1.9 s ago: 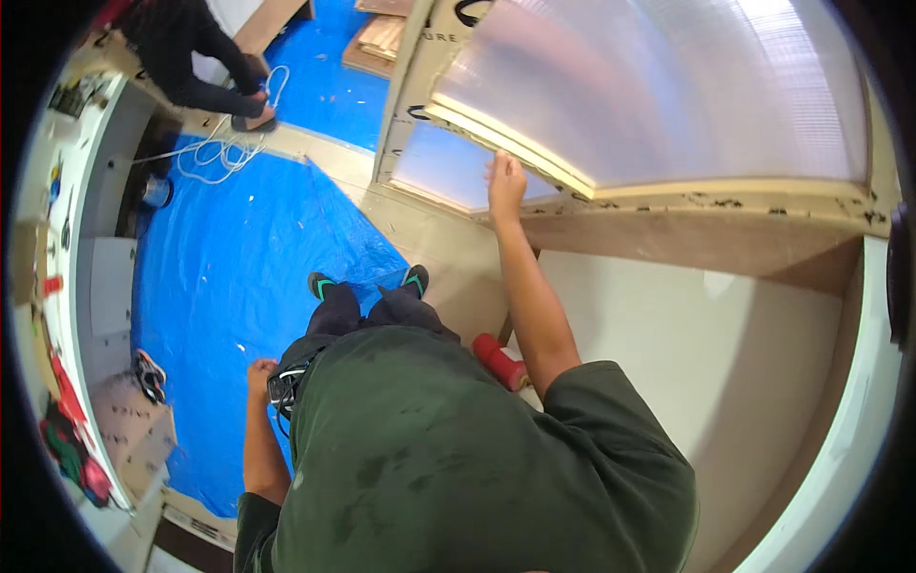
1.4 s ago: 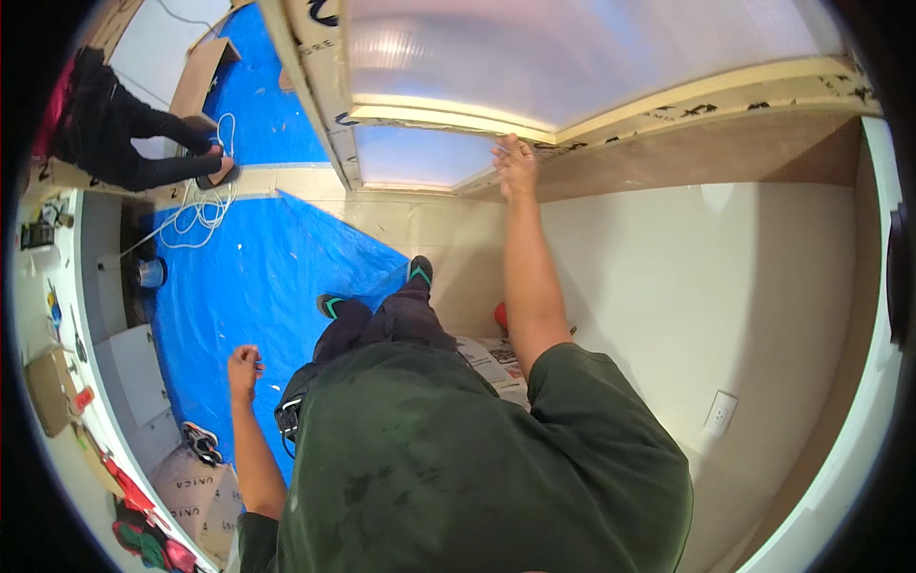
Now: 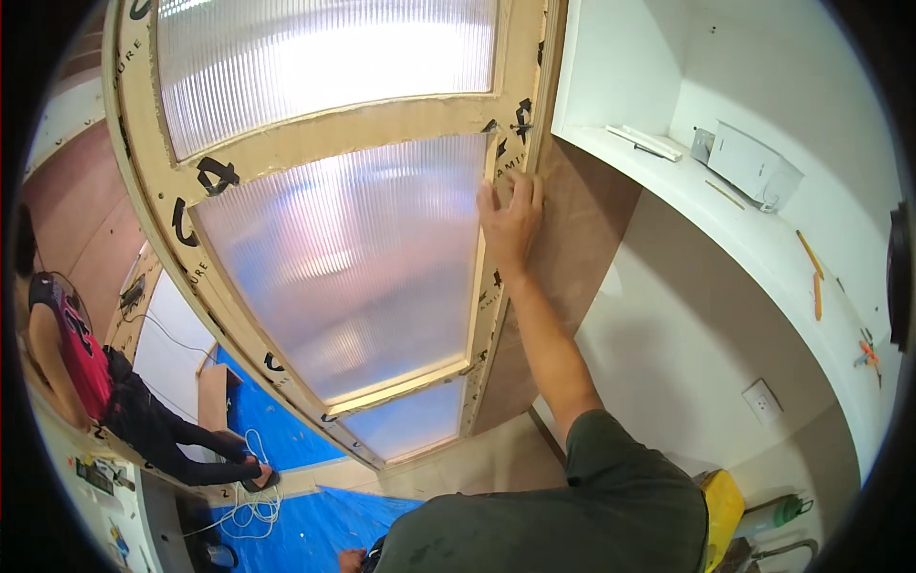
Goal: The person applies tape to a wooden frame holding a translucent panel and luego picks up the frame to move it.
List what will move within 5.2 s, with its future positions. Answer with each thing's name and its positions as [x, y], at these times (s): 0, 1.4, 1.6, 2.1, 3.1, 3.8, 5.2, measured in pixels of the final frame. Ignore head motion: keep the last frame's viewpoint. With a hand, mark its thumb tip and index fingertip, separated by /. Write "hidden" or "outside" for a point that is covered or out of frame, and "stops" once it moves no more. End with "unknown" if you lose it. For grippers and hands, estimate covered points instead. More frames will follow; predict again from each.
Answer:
left hand: [363, 543]/[364, 544] [357, 541]/[358, 546] [329, 500]/[330, 509] [219, 238]/[157, 221] [213, 217]/[152, 205] [264, 426]/[251, 412] [287, 571]/outside
right hand: [483, 187]/[500, 181] [509, 171]/[532, 153] [526, 171]/[546, 155] [268, 181]/[259, 114] [245, 183]/[255, 132] [252, 206]/[272, 173] [194, 218]/[221, 179]

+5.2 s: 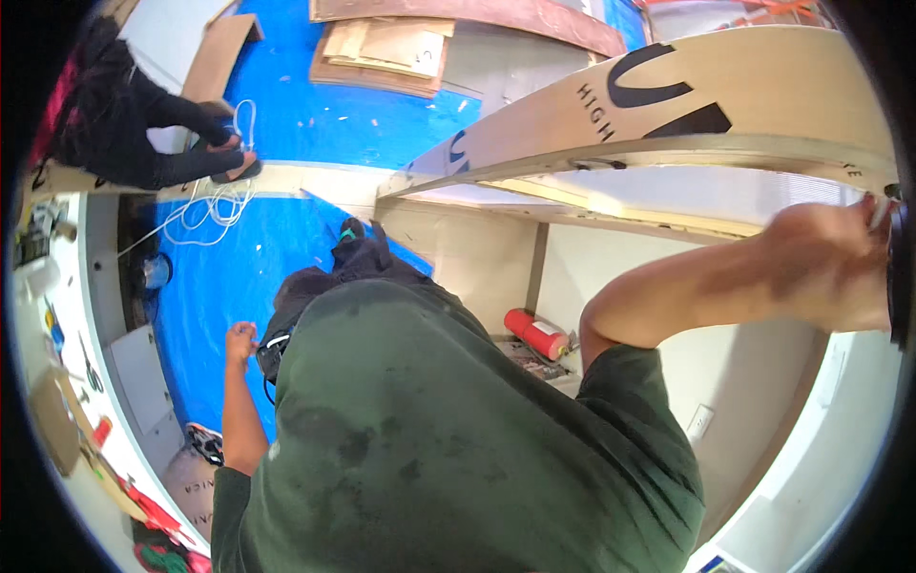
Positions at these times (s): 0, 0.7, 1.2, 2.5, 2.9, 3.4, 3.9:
left hand: [252, 321]/[250, 322] [513, 39]/[533, 57] unknown

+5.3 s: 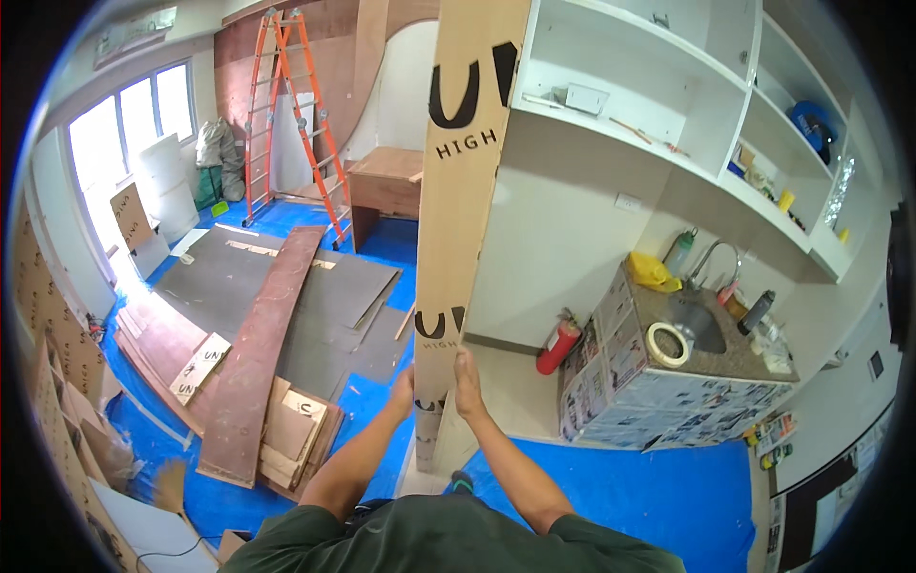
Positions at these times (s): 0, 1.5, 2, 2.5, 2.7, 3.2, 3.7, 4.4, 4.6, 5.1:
left hand: [416, 364]/[433, 364] [368, 444]/[369, 451] [429, 485]/[419, 485] [536, 376]/[546, 382] [605, 341]/[625, 355] [573, 328]/[574, 337] [507, 387]/[502, 395] [469, 174]/[467, 155] [450, 131]/[455, 104] [445, 131]/[455, 124]
right hand: [459, 357]/[447, 348] [414, 364]/[444, 328] [484, 410]/[482, 406] [574, 375]/[562, 373] [590, 371]/[593, 351] [604, 419]/[607, 417] [604, 381]/[600, 382] [572, 374]/[559, 371] [561, 377]/[548, 375] [528, 351]/[515, 349]

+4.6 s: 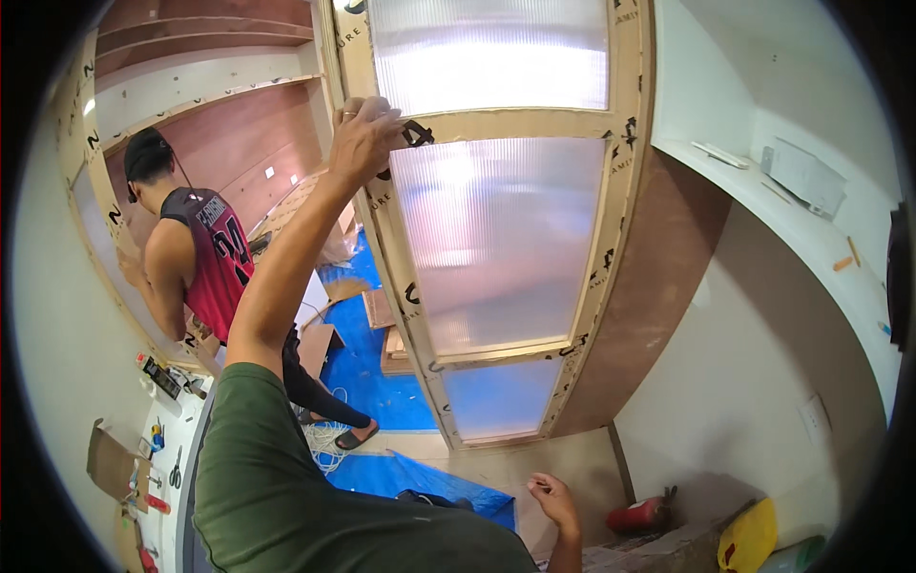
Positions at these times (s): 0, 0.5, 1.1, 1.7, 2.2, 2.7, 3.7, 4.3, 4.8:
left hand: [395, 127]/[398, 109] [405, 127]/[408, 123] [414, 129]/[417, 120] [426, 129]/[428, 119] [446, 127]/[442, 119] [460, 125]/[456, 116] [503, 121]/[503, 113] [510, 122]/[510, 111] [543, 120]/[541, 114]
right hand: [527, 486]/[532, 476] [520, 419]/[522, 410] [447, 126]/[445, 112] [451, 122]/[455, 116] [485, 121]/[487, 105] [482, 122]/[488, 117] [523, 122]/[528, 114] [532, 128]/[535, 113] [566, 119]/[568, 109]

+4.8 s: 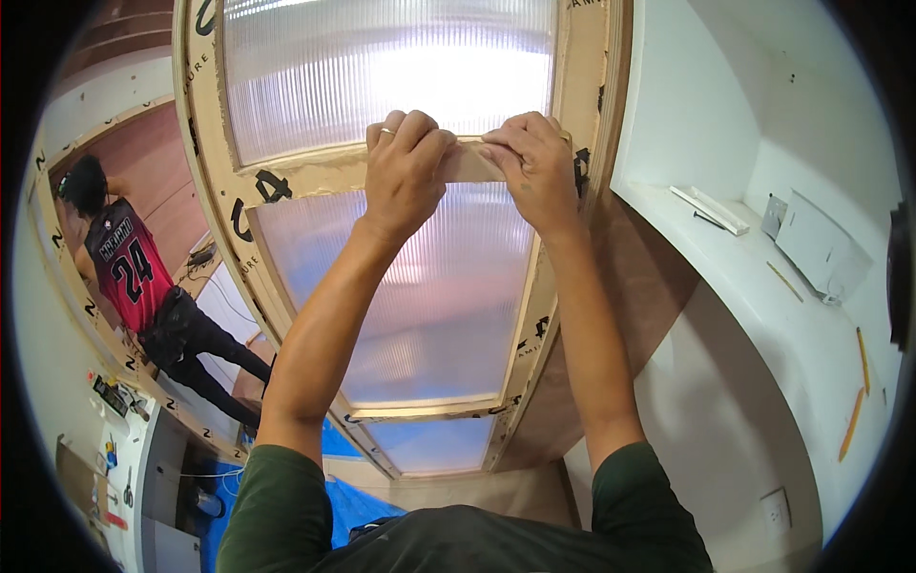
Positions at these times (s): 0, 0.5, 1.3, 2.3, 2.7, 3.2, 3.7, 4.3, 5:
left hand: [452, 153]/[449, 145] [473, 154]/[469, 143] [503, 157]/[510, 144] [535, 156]/[538, 153] [544, 154]/[544, 143] [561, 177]/[559, 171] [437, 419]/[436, 406] [369, 460]/[376, 448] [374, 460]/[378, 450]
right hand: [485, 152]/[488, 138] [504, 155]/[510, 141] [532, 157]/[533, 142] [565, 200]/[568, 184] [561, 210]/[563, 194] [572, 191]/[578, 176] [562, 129]/[579, 121] [612, 136]/[618, 137] [589, 118]/[607, 119]

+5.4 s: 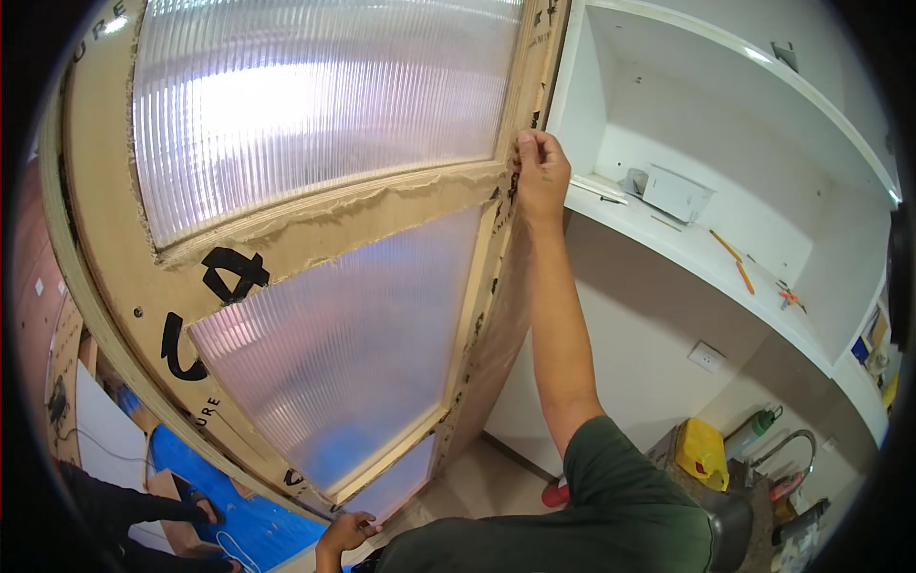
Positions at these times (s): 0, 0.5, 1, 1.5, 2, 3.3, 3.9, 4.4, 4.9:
left hand: [381, 530]/[371, 520] [385, 532]/[375, 526] [379, 537]/[369, 528] [380, 540]/[370, 531] [380, 544]/[368, 537] [371, 542]/[366, 542] [374, 542]/[367, 542] [376, 550]/[368, 552] [377, 553]/[368, 555]
right hand: [522, 132]/[518, 136] [510, 152]/[514, 152] [507, 156]/[513, 159] [521, 154]/[517, 158] [521, 144]/[521, 147] [507, 90]/[525, 87] [520, 75]/[525, 80] [537, 99]/[532, 100] [517, 109]/[520, 113]

